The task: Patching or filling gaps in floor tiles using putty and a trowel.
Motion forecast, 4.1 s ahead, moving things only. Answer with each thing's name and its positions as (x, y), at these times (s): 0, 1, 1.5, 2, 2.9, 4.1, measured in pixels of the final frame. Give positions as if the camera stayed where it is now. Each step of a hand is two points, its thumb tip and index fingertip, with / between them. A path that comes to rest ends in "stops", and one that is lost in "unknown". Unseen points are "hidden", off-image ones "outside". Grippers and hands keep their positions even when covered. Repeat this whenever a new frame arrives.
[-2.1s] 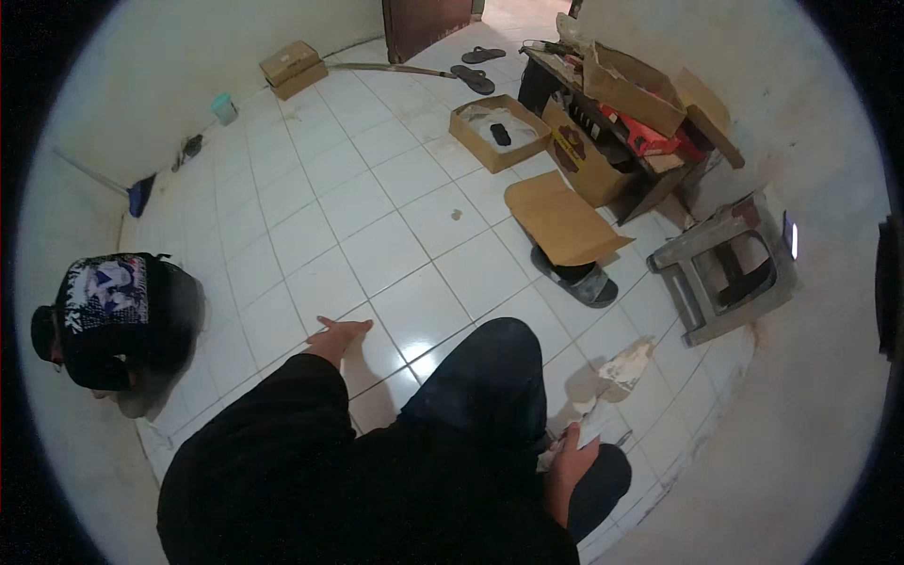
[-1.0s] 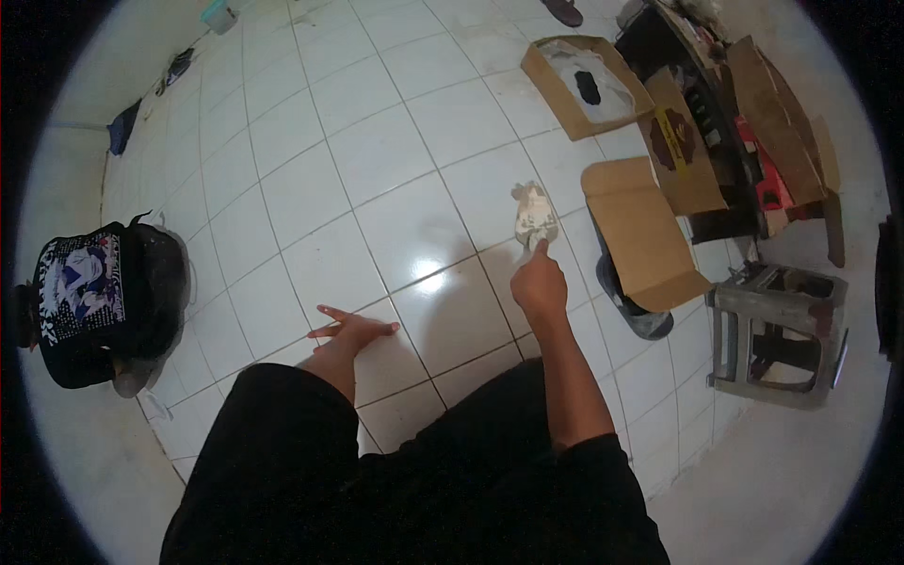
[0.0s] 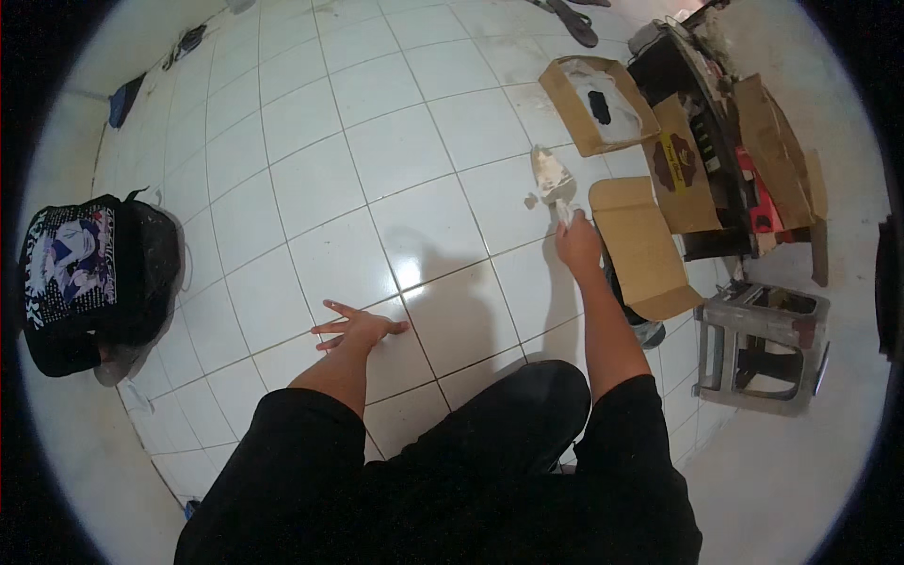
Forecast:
putty-stained metal trowel: (555, 185) (537, 144) (566, 128) (534, 166) (533, 209) (550, 175)
left hand: (406, 325)/(322, 305) (402, 309)/(337, 306) (413, 296)/(331, 286) (424, 326)/(346, 322) (464, 274)/(441, 276) (516, 255)/(500, 245)
right hand: (559, 224)/(574, 218) (559, 191)/(566, 185) (571, 175)/(582, 172) (546, 211)/(551, 210) (535, 249)/(532, 270) (547, 195)/(571, 195)

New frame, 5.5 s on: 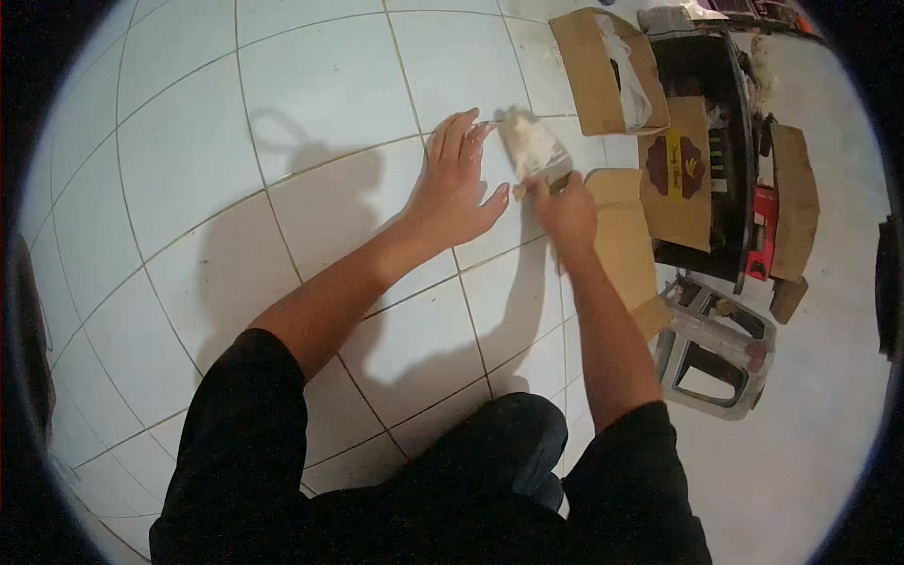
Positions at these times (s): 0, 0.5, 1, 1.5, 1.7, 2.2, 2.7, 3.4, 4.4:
putty-stained metal trowel: (541, 160) (526, 158) (559, 131) (534, 150) (555, 133) (528, 162) (554, 133) (560, 137) (552, 152)
right hand: (533, 177)/(569, 181) (521, 181)/(558, 185) (540, 158)/(575, 170) (527, 172)/(565, 181) (534, 161)/(572, 174) (523, 182)/(559, 190) (533, 163)/(570, 176) (540, 168)/(575, 180) (534, 177)/(563, 195)

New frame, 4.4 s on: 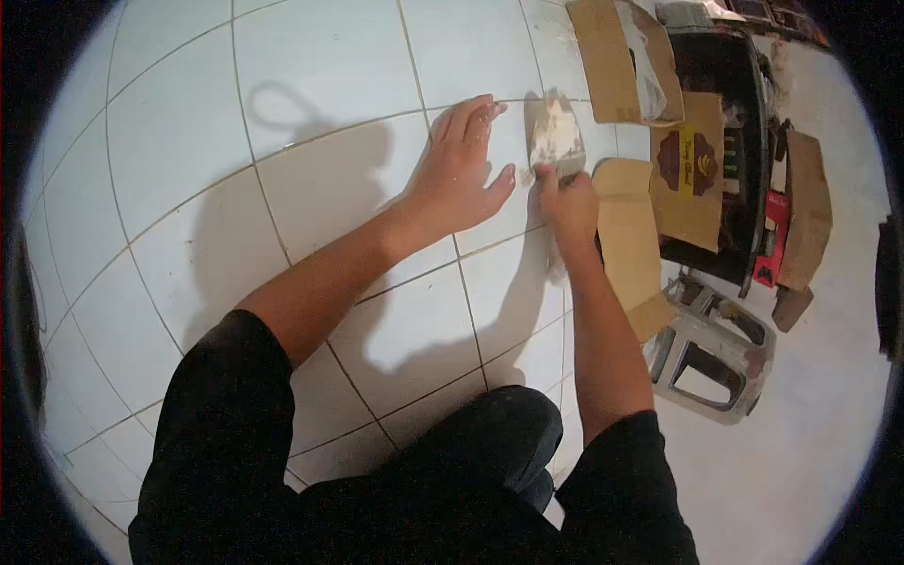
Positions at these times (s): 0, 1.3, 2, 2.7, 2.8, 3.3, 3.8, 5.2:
putty-stained metal trowel: (557, 144) (555, 183) (564, 166) (565, 160) (566, 159) (625, 190) (616, 186) (557, 150)
left hand: (507, 169)/(506, 110) (516, 220)/(534, 179) (515, 187)/(509, 182) (513, 193)/(509, 184) (513, 194)/(510, 184) (517, 170)/(518, 167) (506, 145)/(517, 158) (509, 144)/(499, 118)
right hand: (538, 168)/(565, 188) (552, 185)/(507, 189) (538, 184)/(536, 202) (540, 185)/(555, 206) (542, 187)/(559, 206) (598, 195)/(593, 206) (590, 194)/(586, 206) (551, 175)/(577, 189)

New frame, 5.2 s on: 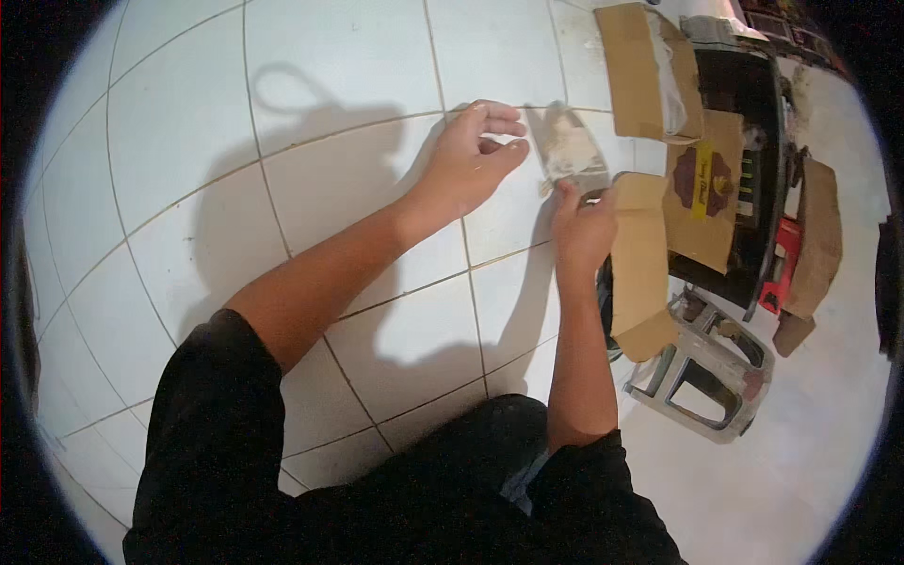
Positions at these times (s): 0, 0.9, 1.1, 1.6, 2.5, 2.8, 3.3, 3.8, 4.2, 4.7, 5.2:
putty-stained metal trowel: (573, 157) (578, 148) (557, 161) (581, 148) (550, 172) (566, 161) (569, 160) (586, 144) (584, 143) (577, 137) (561, 165)
left hand: (528, 150)/(518, 121) (527, 162)/(515, 111) (520, 162)/(508, 112) (524, 162)/(514, 112) (521, 162)/(509, 114) (520, 163)/(509, 115) (525, 163)/(515, 115) (524, 163)/(515, 114) (525, 165)/(516, 111) (514, 165)/(511, 113) (515, 163)/(512, 109)
right hand: (566, 183)/(591, 198) (566, 180)/(597, 191) (555, 183)/(585, 196) (562, 178)/(593, 191) (551, 190)/(578, 200) (559, 190)/(589, 202) (560, 188)/(592, 200) (568, 177)/(599, 189) (569, 174)/(598, 190) (565, 160)/(594, 179) (560, 189)/(590, 198)

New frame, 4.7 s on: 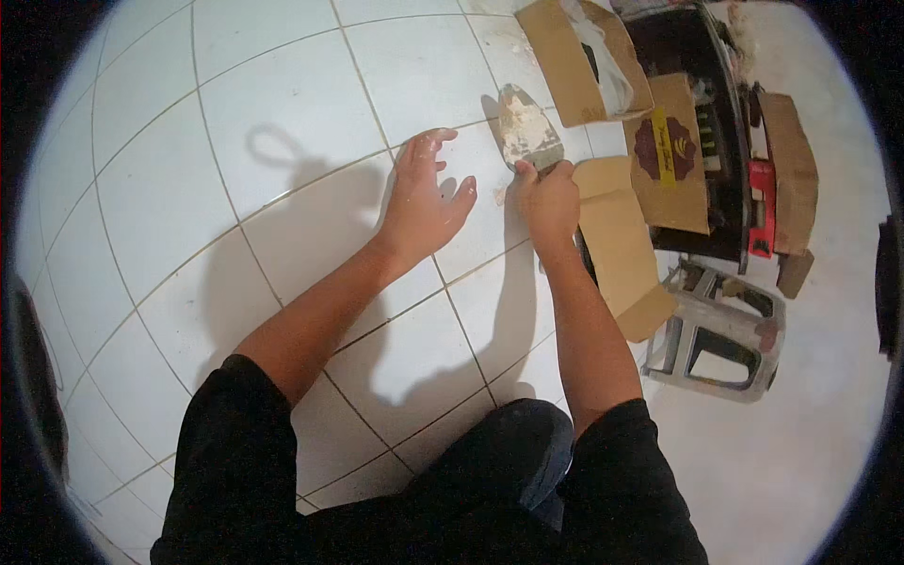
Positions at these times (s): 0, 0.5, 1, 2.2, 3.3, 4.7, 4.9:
putty-stained metal trowel: (530, 138) (519, 169) (508, 183) (521, 195) (515, 183) (520, 186) (524, 180)
left hand: (468, 180)/(454, 134) (468, 179)/(453, 129) (471, 180)/(471, 169) (469, 203)/(485, 153) unknown
right hand: (522, 163)/(556, 175) (523, 193)/(555, 194) (515, 200)/(541, 195) (525, 240)/(535, 241) (515, 231)/(526, 227) (523, 235)/(531, 233) (525, 228)/(532, 228)

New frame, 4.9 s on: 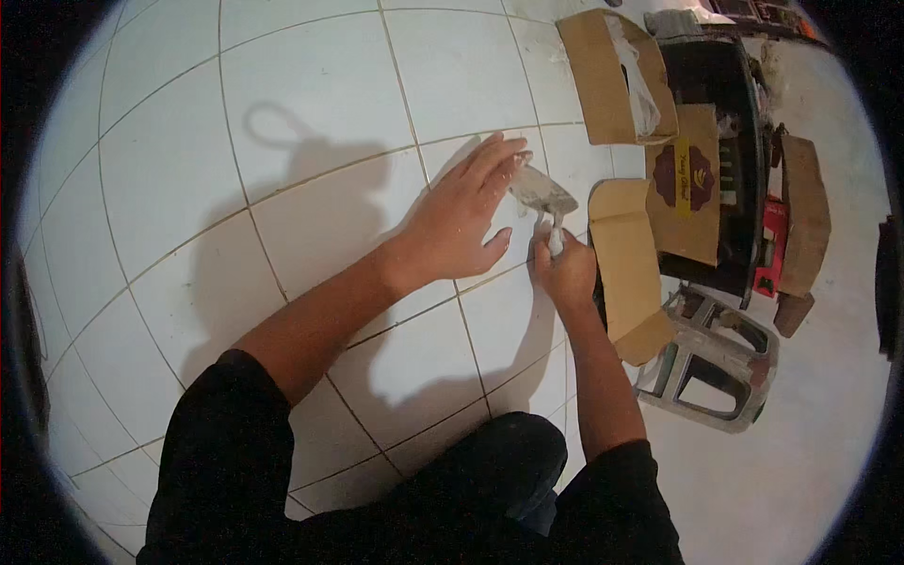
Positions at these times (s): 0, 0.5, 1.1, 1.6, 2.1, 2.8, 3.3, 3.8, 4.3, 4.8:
left hand: (503, 225)/(526, 160) (502, 224)/(519, 156) (504, 231)/(526, 164) (506, 238)/(530, 172) (505, 238)/(531, 170) (504, 241)/(530, 171) (508, 241)/(532, 170) (521, 214)/(520, 190) (501, 196)/(495, 198) (499, 191)/(490, 195)
right hand: (538, 242)/(544, 243) (529, 243)/(540, 245) (531, 247)/(543, 245) (534, 247)/(545, 247) (532, 252)/(542, 252) (532, 253)/(543, 254) (537, 248)/(546, 252) (516, 243)/(513, 263) (503, 243)/(493, 263) (499, 241)/(489, 262)

